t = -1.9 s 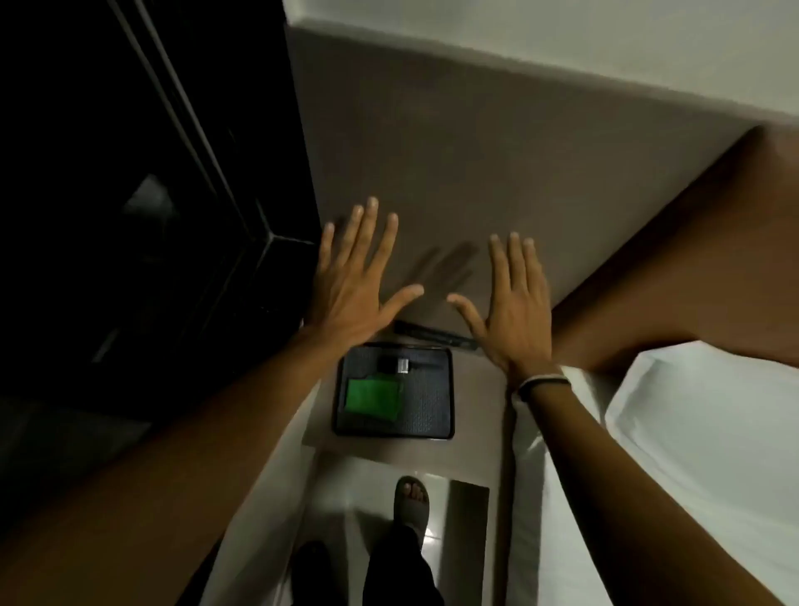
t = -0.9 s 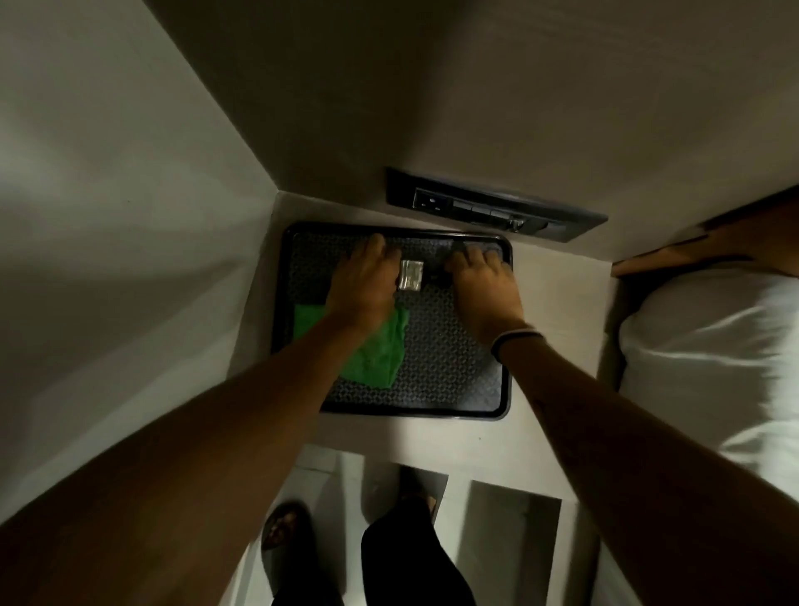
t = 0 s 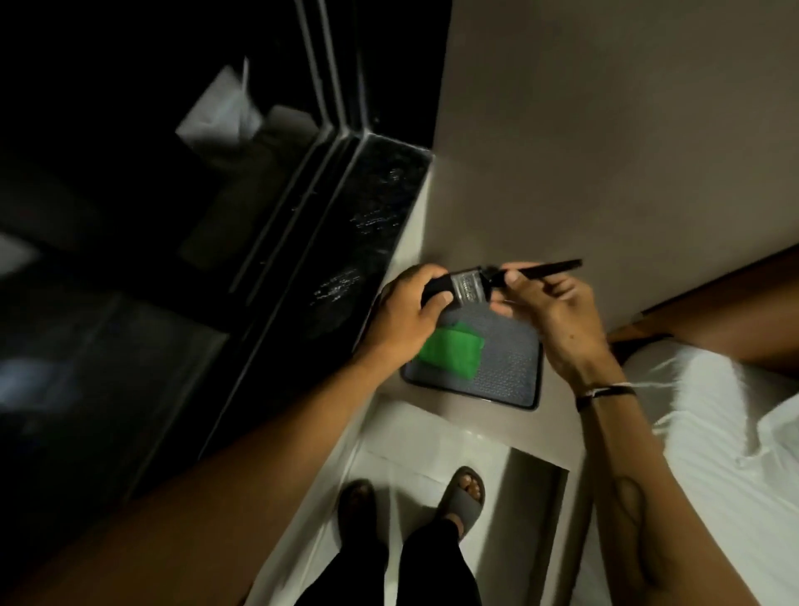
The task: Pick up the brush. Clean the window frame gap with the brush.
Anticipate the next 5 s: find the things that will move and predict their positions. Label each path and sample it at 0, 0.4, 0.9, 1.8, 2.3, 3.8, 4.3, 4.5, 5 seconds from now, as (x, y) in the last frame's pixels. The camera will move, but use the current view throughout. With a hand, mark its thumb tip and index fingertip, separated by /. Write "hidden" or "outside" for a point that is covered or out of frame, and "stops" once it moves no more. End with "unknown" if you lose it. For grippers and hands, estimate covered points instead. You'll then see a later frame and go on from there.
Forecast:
black paintbrush with metal band: (478, 285) (407, 263) (276, 221) (282, 187) (265, 212) (279, 173) (305, 128) (273, 160) (307, 136)
left hand: (431, 301)/(431, 278) (334, 369)/(281, 326) (313, 387)/(269, 344) stops
right hand: (503, 277)/(498, 270) (433, 248)/(426, 247) (290, 196)/(287, 193) (288, 175)/(299, 175) (280, 180)/(275, 177) (302, 126)/(304, 128) (310, 92)/(331, 77) (276, 117)/(289, 107) (300, 104)/(319, 90)

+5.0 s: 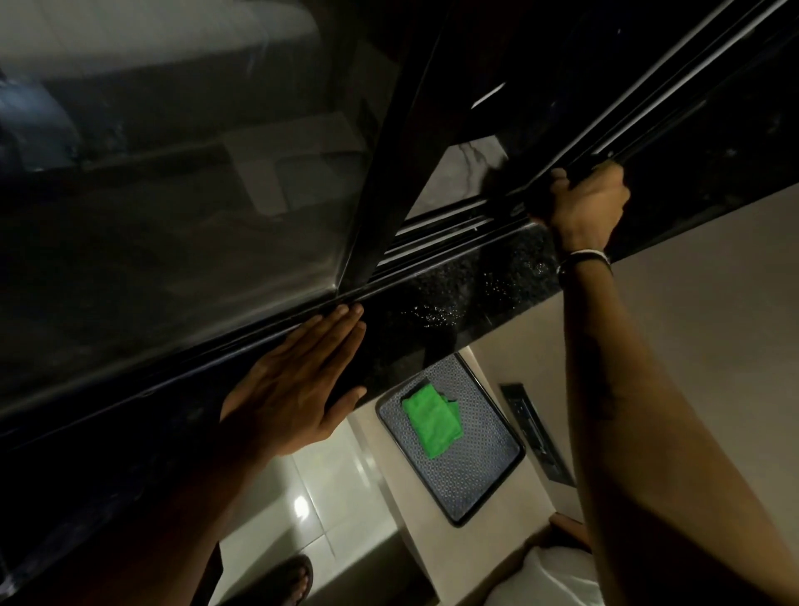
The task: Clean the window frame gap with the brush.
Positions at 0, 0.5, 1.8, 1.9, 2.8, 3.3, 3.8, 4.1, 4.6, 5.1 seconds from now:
black paintbrush with metal band: (539, 200) (536, 201) (548, 214) (551, 209) (482, 228) (467, 227) (455, 244) (421, 239) (442, 236) (476, 214)
left hand: (358, 380)/(354, 317) (358, 380)/(353, 317) (356, 380)/(353, 316) (356, 380)/(351, 316) (344, 389)/(339, 325) (359, 380)/(354, 316) stops
right hand: (551, 171)/(570, 172) (553, 173)/(563, 176) (572, 186)/(586, 188) (575, 178)/(590, 192) (519, 196)/(531, 201) (501, 198)/(498, 205) (487, 225)/(494, 231) (448, 218)/(444, 215) (478, 212)/(467, 209) (504, 188)/(495, 193)

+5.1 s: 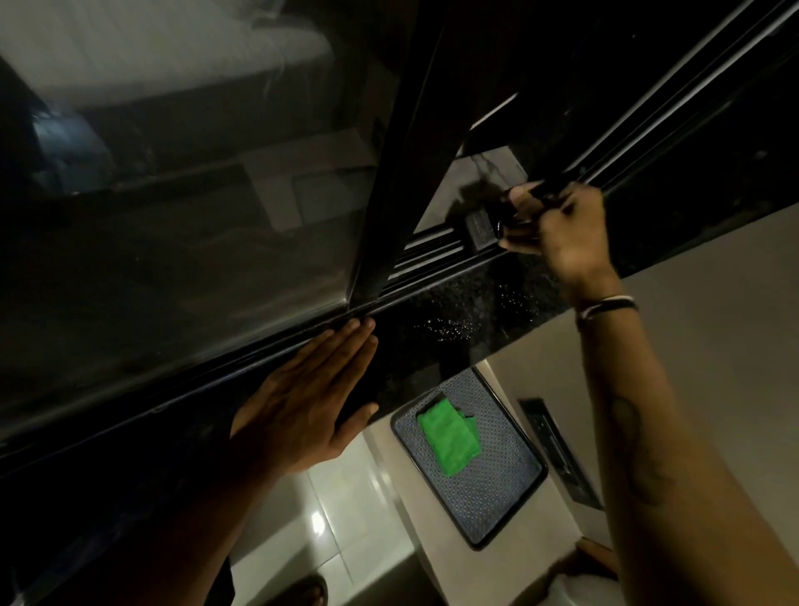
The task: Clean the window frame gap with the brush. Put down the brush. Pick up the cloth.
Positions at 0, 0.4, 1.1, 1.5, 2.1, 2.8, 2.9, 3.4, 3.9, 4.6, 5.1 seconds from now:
black paintbrush with metal band: (489, 225) (480, 240) (571, 203) (435, 255) (412, 270) (486, 378) (473, 391) (287, 430) (138, 470) stops
left hand: (368, 398)/(365, 333) (369, 399)/(365, 334) (370, 398)/(366, 332) (369, 399)/(365, 333) (369, 399)/(365, 331) (380, 411)/(370, 330) (386, 419)/(373, 329) (245, 445)/(243, 407) (104, 518)/(73, 478) (399, 495)/(414, 453) (428, 437)/(451, 412)
right hand: (518, 197)/(509, 203) (515, 220)/(505, 222) (577, 196)/(578, 193) (477, 226)/(462, 229) (462, 238)/(451, 246) (544, 389)/(525, 385) (526, 399)/(511, 393) (347, 418)/(365, 403) (227, 457)/(214, 413) (416, 503)/(455, 471) (429, 451)/(461, 430)

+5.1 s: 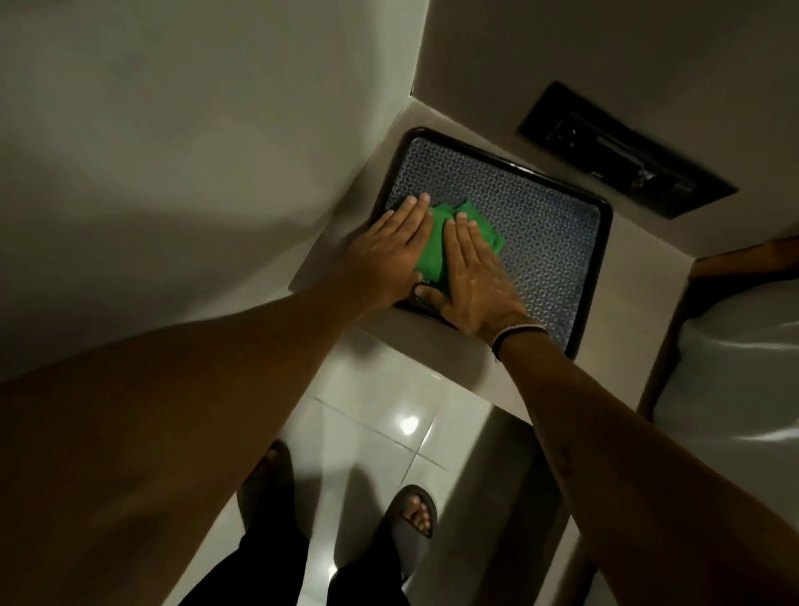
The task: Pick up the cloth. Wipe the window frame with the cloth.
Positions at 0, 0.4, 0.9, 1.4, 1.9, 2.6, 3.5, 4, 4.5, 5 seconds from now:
green cloth: (447, 245) (444, 232) outside hidden hidden outside outside outside hidden hidden
left hand: (414, 267)/(424, 209) (409, 231)/(429, 199) unknown
right hand: (426, 285)/(455, 226) (469, 279)/(468, 212) (423, 271)/outside unknown

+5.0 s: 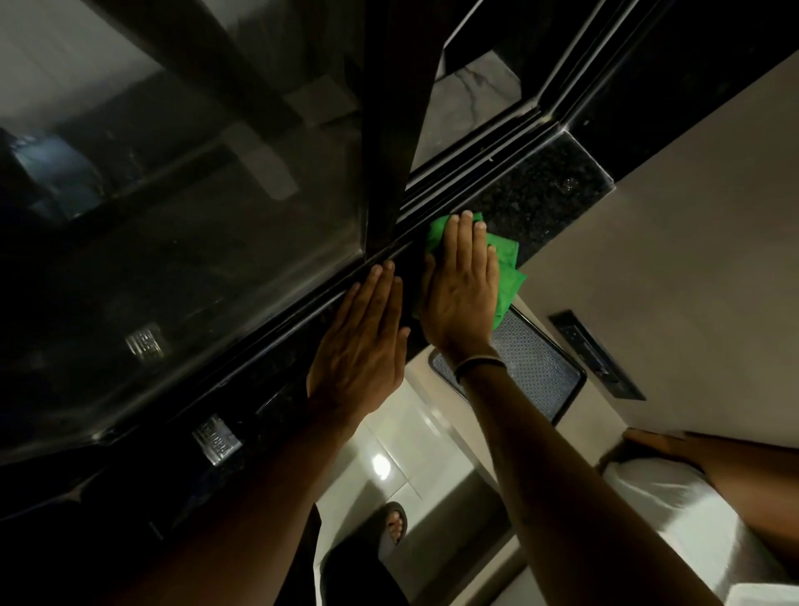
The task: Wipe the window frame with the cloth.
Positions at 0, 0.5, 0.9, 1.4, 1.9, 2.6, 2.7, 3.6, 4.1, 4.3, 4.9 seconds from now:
green cloth: (476, 266) (498, 241) (525, 223) (545, 205) (543, 208) (577, 182) (578, 199) (569, 185) (579, 196) (571, 181) (518, 231)
left hand: (401, 323)/(387, 276) (401, 322)/(387, 276) (422, 308)/(417, 259) (455, 272)/(455, 226) (456, 272)/(456, 227) stops
right hand: (436, 255)/(462, 220) (460, 229)/(485, 198) (489, 206)/(516, 178) (525, 176)/(553, 150) (514, 179)/(547, 157) (546, 156)/(577, 137) (553, 163)/(590, 151) (541, 165)/(567, 137) (550, 161)/(589, 149) (534, 156)/(570, 138) (475, 233)/(495, 190)

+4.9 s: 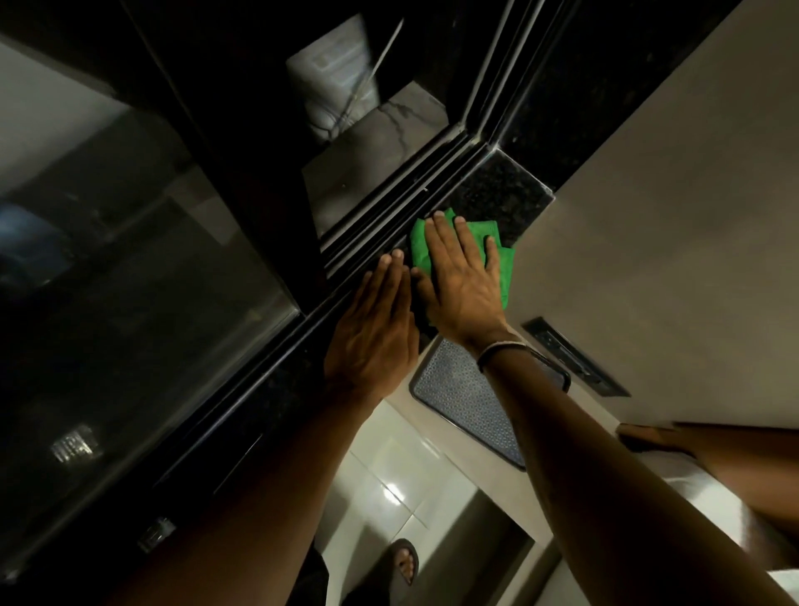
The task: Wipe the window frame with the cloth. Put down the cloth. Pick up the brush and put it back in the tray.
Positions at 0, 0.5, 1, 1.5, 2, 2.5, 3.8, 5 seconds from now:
black paintbrush with metal band: (161, 530) hidden hidden hidden hidden hidden (222, 526) (524, 395)
green cloth: (463, 259) (450, 264) (483, 325) (486, 370) (462, 371) stops
left hand: (409, 309)/(398, 266) (434, 314)/(417, 256) (475, 368)/(470, 320) (463, 392)/(477, 360) (442, 395)/(449, 363) (479, 401)/(459, 359) (167, 570)/(158, 529) (499, 371)/(522, 374)
right hand: (419, 269)/(433, 223) (463, 271)/(482, 233) (497, 338)/(503, 312) (497, 387)/(503, 365) (464, 400)/(481, 374) (478, 402)/(504, 377) (295, 492)/(256, 466) (524, 411)/(529, 402)

